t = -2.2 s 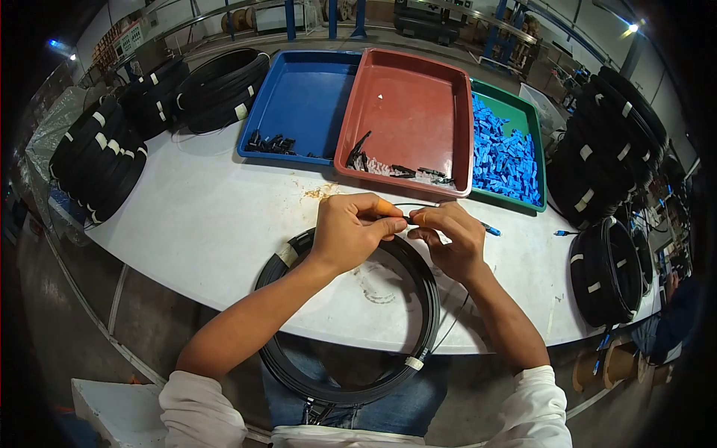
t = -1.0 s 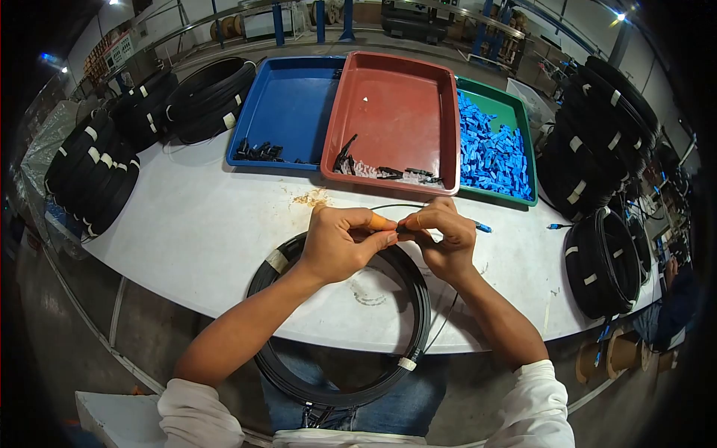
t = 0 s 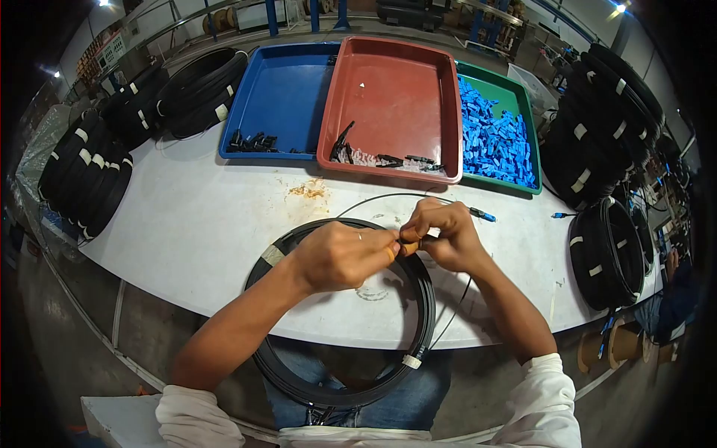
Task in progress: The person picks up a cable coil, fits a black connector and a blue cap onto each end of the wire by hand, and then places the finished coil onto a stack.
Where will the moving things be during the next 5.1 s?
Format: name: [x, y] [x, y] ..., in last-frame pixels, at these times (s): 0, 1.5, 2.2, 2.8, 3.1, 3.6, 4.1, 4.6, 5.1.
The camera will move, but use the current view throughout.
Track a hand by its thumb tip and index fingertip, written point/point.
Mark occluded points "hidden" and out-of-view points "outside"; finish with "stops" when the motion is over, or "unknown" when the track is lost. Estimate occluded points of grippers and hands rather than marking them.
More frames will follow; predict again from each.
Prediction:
black connector with blue cap: [400, 240] [392, 222] [400, 231] [396, 222] [399, 232] [394, 224] [399, 233] [391, 222] [396, 232]
left hand: [383, 252]/[389, 247] [388, 230]/[390, 211] [376, 234]/[388, 231] [388, 221]/[387, 223] [375, 239]/[385, 235] [381, 221]/[381, 221] [377, 238]/[383, 240] [381, 219]/[379, 221] [369, 238]/[384, 236]
right hand: [404, 244]/[418, 239] [407, 229]/[408, 217] [405, 234]/[410, 231] [405, 226]/[407, 218] [404, 238]/[411, 234] [405, 228]/[408, 214] [407, 235]/[416, 235] [402, 228]/[405, 212] [401, 235]/[408, 232]

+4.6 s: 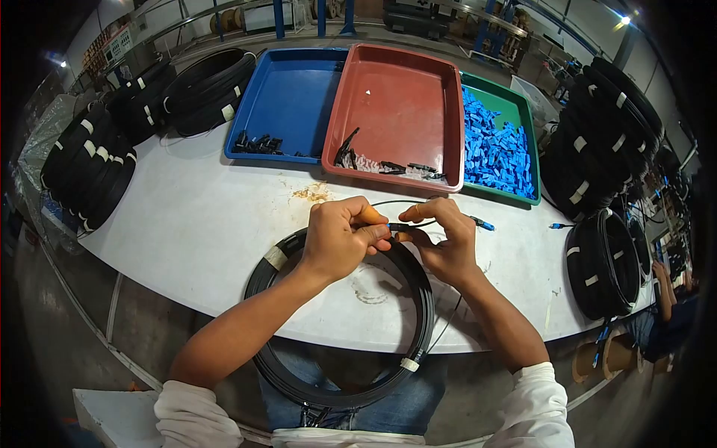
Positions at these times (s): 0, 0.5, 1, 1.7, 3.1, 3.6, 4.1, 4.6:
left hand: [383, 224]/[381, 226] [372, 242]/[387, 241] [383, 236]/[387, 233] [381, 223]/[379, 227] [393, 231]/[390, 220] [394, 231]/[388, 224] [394, 236]/[393, 222] [381, 233]/[386, 225]
right hand: [404, 234]/[407, 218] [403, 240]/[410, 238] [409, 239]/[412, 235] [402, 234]/[408, 218] [406, 230]/[411, 219] [410, 229]/[412, 220] [412, 232]/[412, 227] [403, 237]/[405, 231]

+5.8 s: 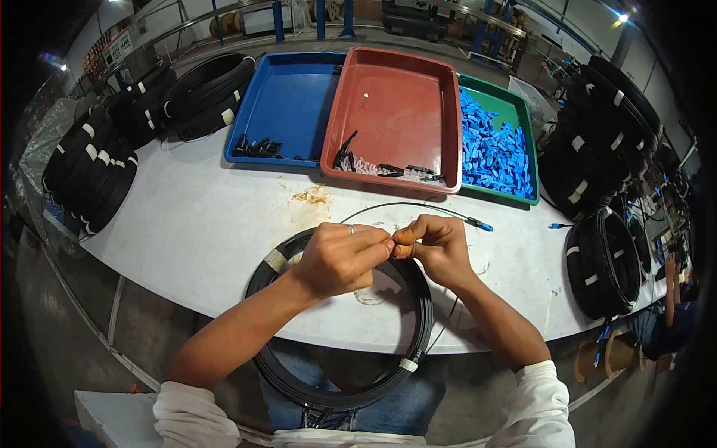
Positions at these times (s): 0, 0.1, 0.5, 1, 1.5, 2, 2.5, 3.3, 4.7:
black cable coil with blue-tipped ends: [338, 317] [339, 317] [339, 318] [339, 317] [338, 316] [340, 319] [345, 319] [516, 421] [620, 261]
black connector with blue cap: [392, 243] [390, 237] [390, 229] [386, 223] hidden hidden hidden hidden hidden
left hand: [371, 248]/[378, 247] [367, 237]/[376, 239] [375, 228]/[377, 227] [371, 231]/[374, 225] [306, 212]/[316, 206] [296, 282]/[300, 224] [296, 307]/[304, 234] [540, 300]/[614, 264] [614, 214]/[618, 209]
right hand: [396, 249]/[401, 244] [393, 243]/[398, 235] [398, 239]/[403, 226] [399, 231]/[400, 210] [450, 260]/[457, 236] [390, 352]/[450, 302] [385, 342]/[447, 296] outside/[586, 437] [637, 291]/[646, 285]

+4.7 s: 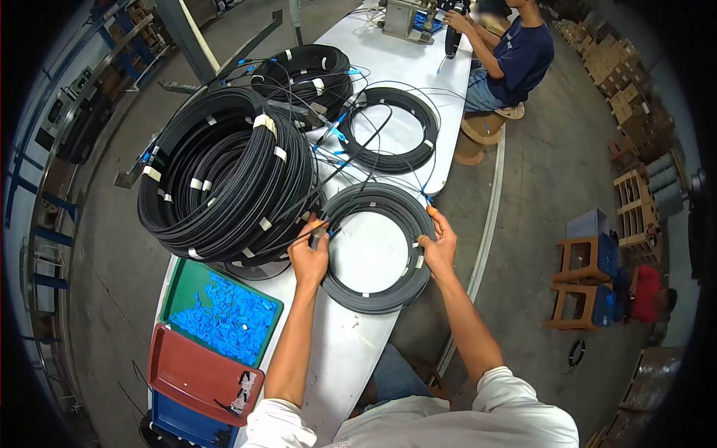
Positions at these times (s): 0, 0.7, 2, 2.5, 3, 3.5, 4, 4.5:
left hand: [326, 238]/[324, 226] [329, 254]/[315, 233] [304, 352]/[296, 339] [278, 443]/[276, 440] outside outside outside outside
right hand: [420, 240]/[429, 208] [420, 242]/[431, 214] [424, 278]/[439, 260] [264, 399]/[261, 395] outside outside outside outside

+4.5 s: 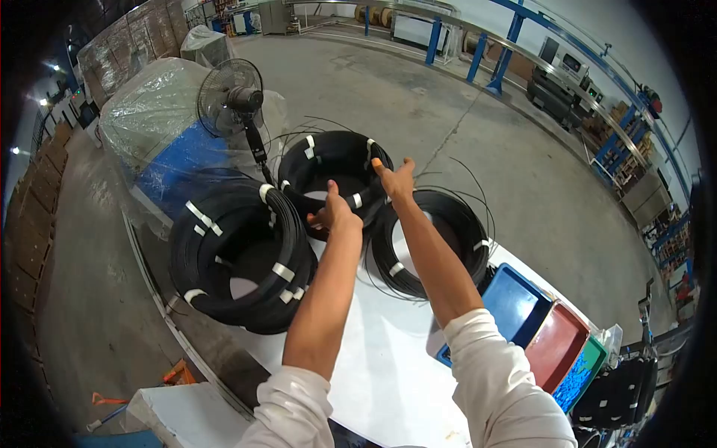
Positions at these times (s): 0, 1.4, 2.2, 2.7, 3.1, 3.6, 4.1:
black cable coil with white tape bands: [335, 174] outside outside stops
left hand: [331, 184]/[310, 220] outside outside/[439, 441] outside/[442, 439] outside/[446, 444] [451, 444]/[455, 441] [466, 355]/[472, 351]
right hand: [375, 163]/[408, 161] outside/[489, 438] outside outside [503, 423]/[506, 418] [474, 412]/[478, 404] [475, 414]/[476, 410]

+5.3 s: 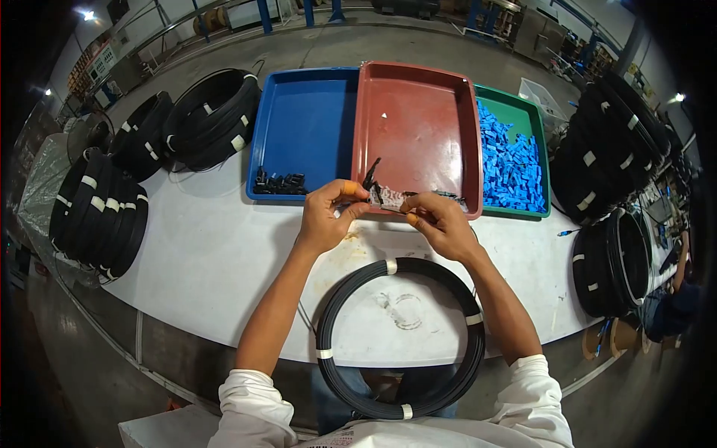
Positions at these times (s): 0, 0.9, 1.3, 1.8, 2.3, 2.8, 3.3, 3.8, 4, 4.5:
small black connector: [367, 200] [383, 222] [387, 225] [388, 228] [389, 234] [397, 234] [398, 235] [401, 241] [401, 241] [409, 239]
left hand: [366, 206]/[363, 194] [381, 227]/[380, 218] [386, 232]/[386, 222] [385, 234]/[387, 224] [375, 232]/[387, 228] [392, 235]/[391, 228] [391, 237]/[390, 227] [392, 242]/[395, 240] [391, 245]/[395, 244] [370, 185]/[386, 184]
right hand: [410, 219]/[408, 210] [417, 229]/[416, 223] [419, 231]/[418, 226] [418, 236]/[417, 230] [413, 243]/[412, 235] [411, 242]/[409, 234] [414, 243]/[405, 233] [412, 245]/[406, 236] [410, 246]/[406, 239] [414, 246]/[411, 239]

